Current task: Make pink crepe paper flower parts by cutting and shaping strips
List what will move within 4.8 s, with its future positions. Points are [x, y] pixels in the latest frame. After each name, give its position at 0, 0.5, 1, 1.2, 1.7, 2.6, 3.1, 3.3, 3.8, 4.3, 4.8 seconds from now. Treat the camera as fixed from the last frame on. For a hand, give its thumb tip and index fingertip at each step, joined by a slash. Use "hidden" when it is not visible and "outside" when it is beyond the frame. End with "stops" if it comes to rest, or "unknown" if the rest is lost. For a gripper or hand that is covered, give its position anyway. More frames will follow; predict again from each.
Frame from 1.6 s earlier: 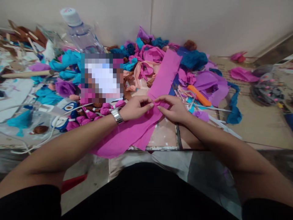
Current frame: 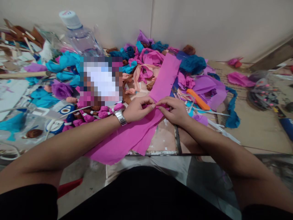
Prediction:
left hand: [156, 106]/[155, 108] [157, 107]/[156, 108] [157, 106]/[155, 108] [157, 107]/[156, 108] [158, 106]/[157, 108] [157, 107]/[156, 108] [157, 107]/[157, 108] [156, 107]/[156, 108] [157, 105]/[155, 108] [155, 109]/[153, 111] [155, 111]/[153, 114]

